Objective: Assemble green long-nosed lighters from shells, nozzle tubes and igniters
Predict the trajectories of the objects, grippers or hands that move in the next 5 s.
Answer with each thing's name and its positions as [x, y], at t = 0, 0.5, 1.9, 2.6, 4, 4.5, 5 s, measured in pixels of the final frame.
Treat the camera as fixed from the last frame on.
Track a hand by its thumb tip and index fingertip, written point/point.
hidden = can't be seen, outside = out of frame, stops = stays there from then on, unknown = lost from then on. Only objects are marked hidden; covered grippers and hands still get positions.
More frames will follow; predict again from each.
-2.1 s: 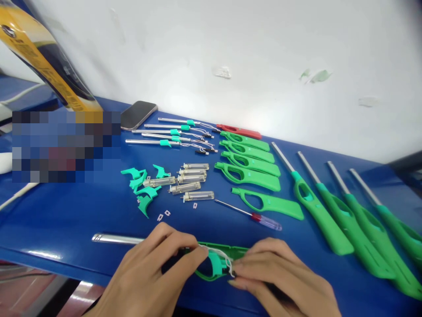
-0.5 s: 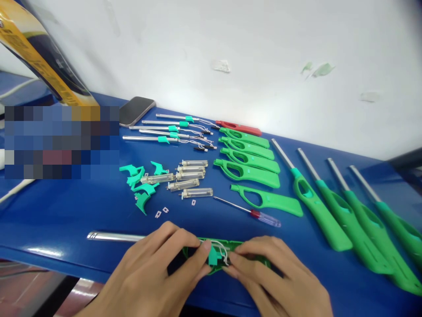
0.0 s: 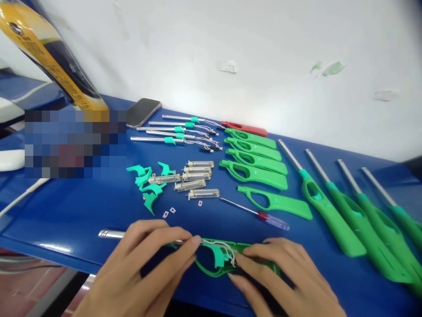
clear plastic gas tank: [204, 194] [204, 194] [251, 209] [227, 209] [218, 217] [209, 222] [237, 212]
small pale pink clip: [166, 214] hidden [190, 195] [201, 201] [194, 214] [193, 223] [214, 208]
left hand: [175, 244]/[199, 241] [164, 221]/[179, 216] [193, 190]/[197, 199] [200, 188]/[205, 207] [201, 197]/[182, 218] [183, 204]/[145, 245] [234, 222]/[197, 229]
right hand: [237, 268]/[237, 262] [267, 246]/[256, 236] [246, 215]/[241, 203] [231, 211]/[213, 203] [230, 215]/[206, 207] [239, 214]/[209, 209] [248, 217]/[230, 206]

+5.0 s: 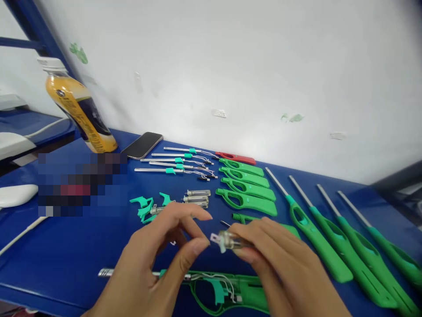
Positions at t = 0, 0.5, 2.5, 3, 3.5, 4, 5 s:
open green lighter shell with metal nozzle: [221, 291] [231, 289] [226, 290] [224, 293] [230, 290] stops
clear plastic gas tank: [235, 241] hidden hidden hidden [251, 289] stops
small pale pink clip: [215, 238] hidden hidden hidden [240, 289] stops
left hand: [233, 250]/[202, 260] [241, 283]/[231, 269] [211, 268]/[231, 277] [208, 275]/[231, 279] [206, 279]/[229, 283] [210, 279]/[230, 283] [213, 281]/[229, 285]

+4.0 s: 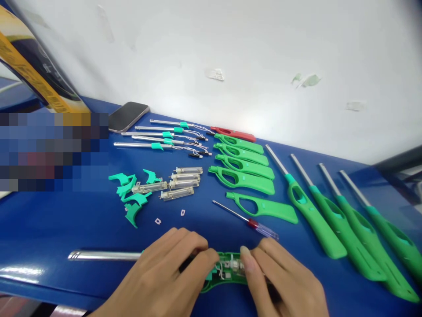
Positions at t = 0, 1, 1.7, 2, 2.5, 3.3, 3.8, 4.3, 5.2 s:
clear plastic gas tank: [239, 265] [236, 267] [232, 266] [232, 266] [231, 268] [231, 268] [231, 268] [251, 268] [246, 259]
left hand: [193, 261]/[217, 262] [198, 262]/[216, 263] [200, 263]/[221, 255] [198, 265]/[221, 255] [203, 268]/[221, 262] [198, 272]/[219, 263] [198, 276]/[218, 259] [197, 272]/[219, 259] [193, 290]/[216, 266]
right hand: [245, 250]/[251, 286] [243, 254]/[247, 286] [238, 260]/[235, 275] [237, 261]/[235, 274] [234, 260]/[230, 266] [236, 260]/[232, 269] [235, 265]/[231, 267] [233, 270]/[236, 263] [243, 264]/[234, 257]

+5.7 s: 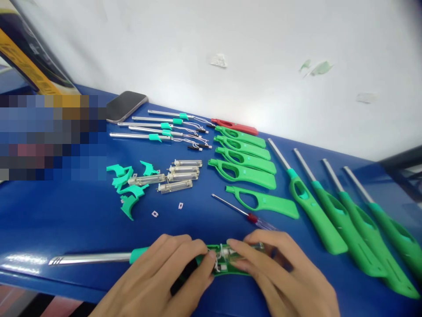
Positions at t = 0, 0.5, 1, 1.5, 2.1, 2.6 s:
left hand: [186, 283]/[213, 259] [187, 284]/[213, 255] [189, 283]/[215, 257] [189, 282]/[213, 254] [192, 290]/[214, 259] [192, 283]/[217, 255]
right hand: [246, 253]/[228, 248] [245, 253]/[231, 247] [251, 249]/[229, 242] [252, 250]/[230, 244] [254, 251]/[227, 246] [245, 250]/[222, 242]

